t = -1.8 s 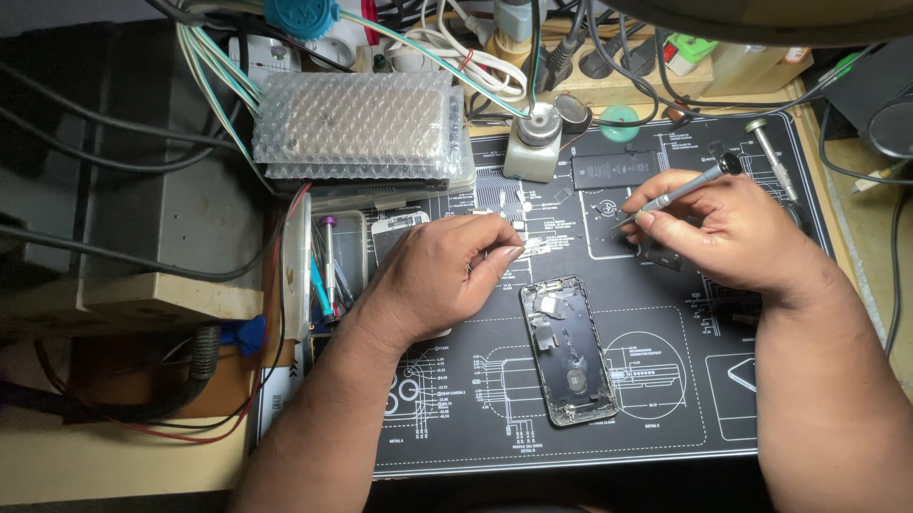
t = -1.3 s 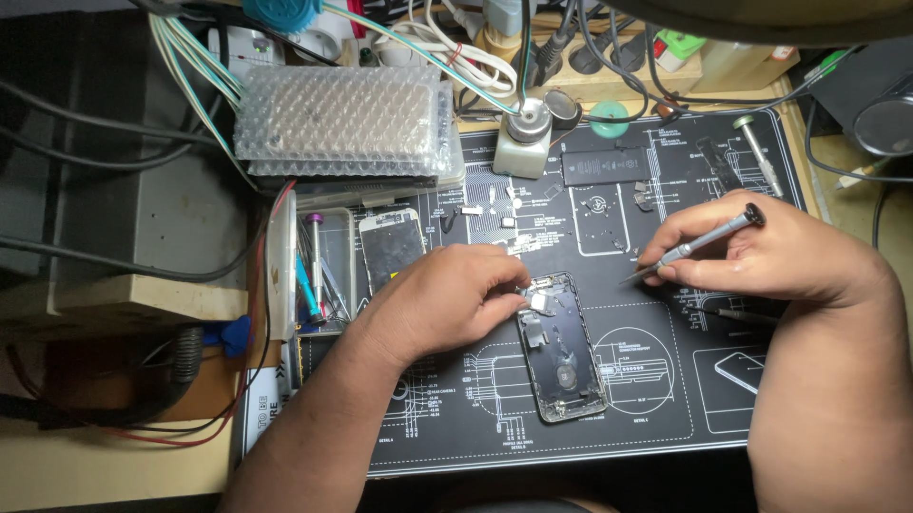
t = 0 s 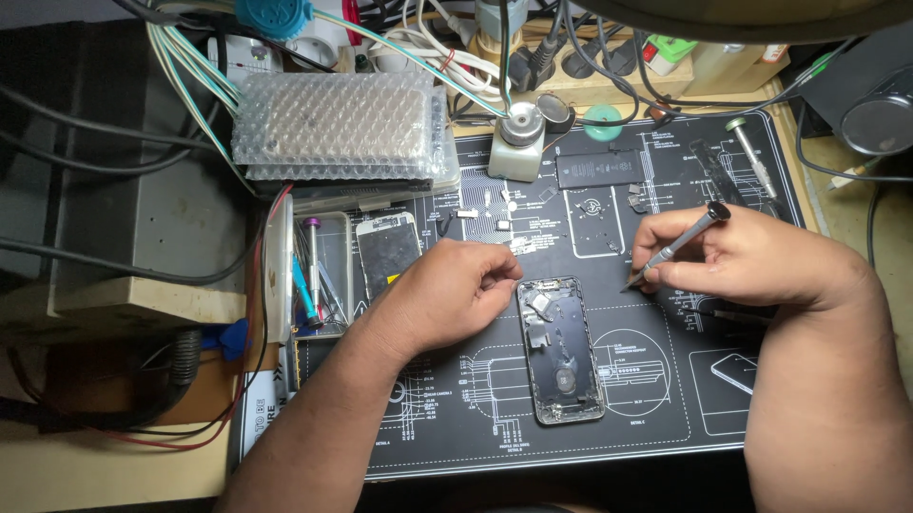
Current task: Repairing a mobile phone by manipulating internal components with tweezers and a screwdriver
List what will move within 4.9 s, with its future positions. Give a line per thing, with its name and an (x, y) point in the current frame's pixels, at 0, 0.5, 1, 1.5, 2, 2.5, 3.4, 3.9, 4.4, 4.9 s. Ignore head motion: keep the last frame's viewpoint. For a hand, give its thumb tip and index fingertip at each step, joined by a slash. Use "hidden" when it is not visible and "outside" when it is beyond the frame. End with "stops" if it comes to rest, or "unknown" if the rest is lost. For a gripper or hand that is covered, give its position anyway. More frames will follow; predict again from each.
silver precision screwdriver with black cap: (676, 245) (686, 240) (708, 201) (683, 206) (673, 210) (673, 210) (644, 225) (654, 230) (631, 251) (623, 257)
left hand: (501, 287)/(512, 287) (510, 288)/(519, 280) (514, 289)/(521, 279) (514, 290)/(521, 280) (514, 289)/(521, 279) (516, 289)/(521, 279) (515, 288)/(521, 277) (516, 288)/(521, 277) (529, 310)/(539, 311) (537, 304)/(549, 300)
right hand: (656, 273)/(649, 279) (663, 269)/(658, 275) (672, 226)/(670, 231) (650, 228)/(642, 226) (641, 231)/(633, 227) (635, 233)/(629, 226) (615, 248)/(604, 244) (621, 254)/(607, 247) (607, 274)/(592, 269) (603, 281)/(589, 273)

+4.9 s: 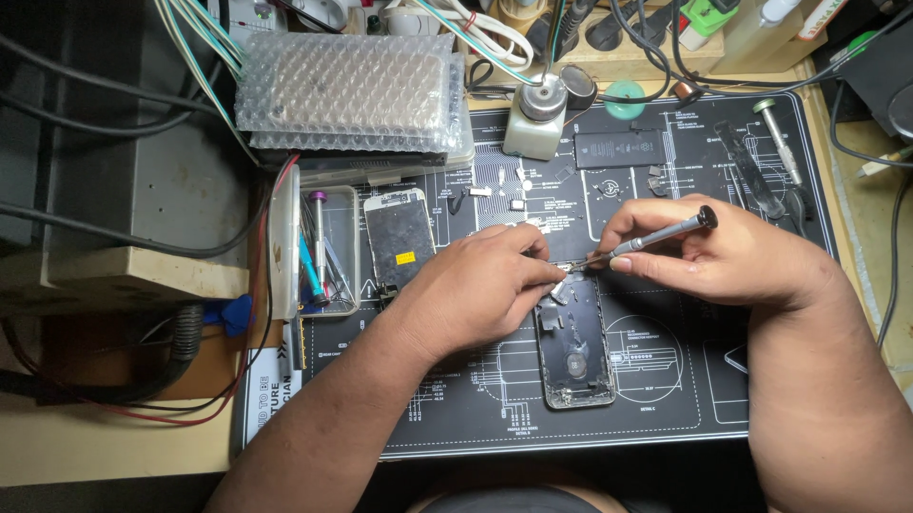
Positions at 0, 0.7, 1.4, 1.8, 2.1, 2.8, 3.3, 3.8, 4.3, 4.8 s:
left hand: (551, 288)/(563, 283) (583, 317)/(553, 253) (583, 319)/(551, 264) (564, 300)/(549, 262) (555, 298)/(548, 266) (548, 295)/(535, 301) (555, 304)/(538, 296) (526, 294)/(524, 302) stops

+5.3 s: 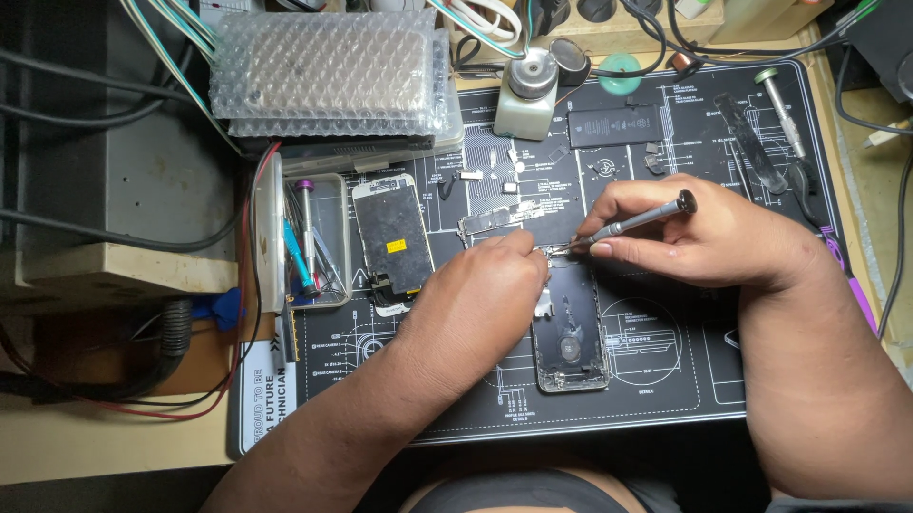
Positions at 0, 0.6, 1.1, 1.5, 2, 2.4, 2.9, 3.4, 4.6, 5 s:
silver precision screwdriver with black cap: (631, 224) (631, 222) (630, 217) (632, 218) (631, 220) (631, 220) (638, 219) (648, 216) stops
left hand: (539, 276)/(523, 285) (535, 275)/(522, 286) (541, 278)/(530, 276) (559, 273)/(535, 251) (554, 278)/(524, 258) (554, 276)/(525, 280) (559, 282)/(532, 259) (558, 263)/(554, 233) (557, 261)/(546, 256) (557, 261)/(548, 251)

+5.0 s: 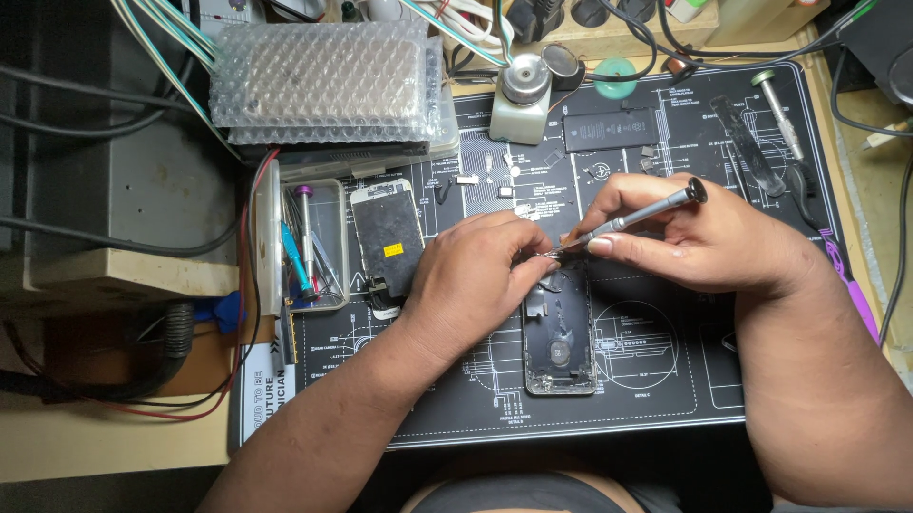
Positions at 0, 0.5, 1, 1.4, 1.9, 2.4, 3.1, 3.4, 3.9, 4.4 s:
silver precision screwdriver with black cap: (636, 218) (641, 213) (628, 221) (625, 222) (622, 225) (624, 230) (596, 238) (590, 226) (584, 228) (576, 239)
left hand: (551, 264)/(542, 255) (550, 272)/(542, 267) (554, 279)/(551, 271) (555, 278)/(549, 273) stops
right hand: (599, 249)/(584, 240) (608, 241)/(597, 238) (597, 248)/(593, 244) (596, 247)/(591, 246) (594, 251)/(585, 248) (597, 256)/(586, 249) (572, 263)/(609, 256) (568, 258)/(563, 230) (583, 253)/(558, 196) (591, 243)/(553, 203)

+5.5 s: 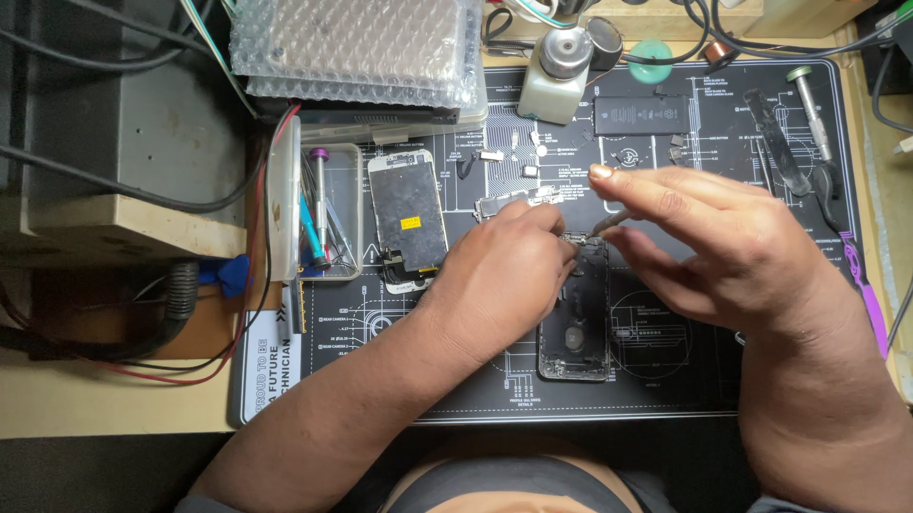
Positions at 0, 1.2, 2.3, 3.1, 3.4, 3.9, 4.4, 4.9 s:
silver precision screwdriver with black cap: (619, 218) (627, 221) (615, 231) (629, 220) (629, 233) (614, 235) (600, 236) (599, 238)
left hand: (574, 260)/(556, 274) (578, 269)/(561, 267) (578, 273)/(553, 275) (572, 269)/(557, 271) (574, 273)/(563, 269) (573, 260)/(545, 262) (552, 254)/(545, 263) (562, 255)/(549, 267)
right hand: (623, 236)/(603, 181) (628, 235)/(607, 181) (622, 246)/(588, 208) (624, 244)/(619, 203) (653, 253)/(681, 259) (636, 249)/(636, 255) (651, 231)/(632, 238) (605, 255)/(631, 235)

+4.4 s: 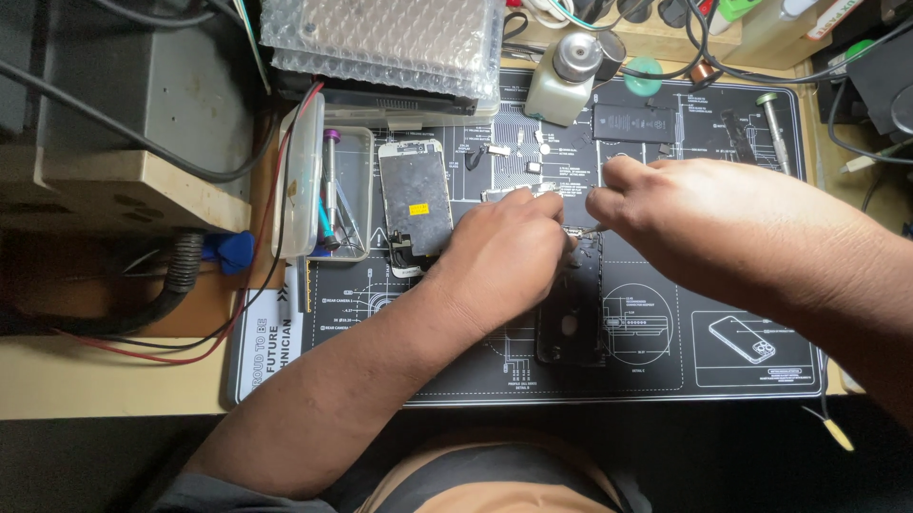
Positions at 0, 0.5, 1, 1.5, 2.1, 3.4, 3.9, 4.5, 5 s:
silver precision screwdriver with black cap: (602, 227) (601, 229) hidden hidden (601, 231) (612, 227) (609, 226) (709, 185) (693, 222)
left hand: (553, 244)/(545, 253) (563, 245)/(550, 256) (574, 244)/(544, 247) (574, 249)/(546, 254) (574, 249)/(548, 250) (573, 248)/(549, 253) (570, 251)/(554, 258) (566, 265)/(563, 254) (580, 241)/(553, 232)
right hand: (649, 223)/(631, 229) (607, 243)/(630, 226) (648, 236)/(628, 234) (639, 242)/(639, 242) (643, 234)/(636, 237) (618, 250)/(627, 223) (622, 231)/(653, 245) (715, 190)/(701, 194) (656, 248)/(650, 241)

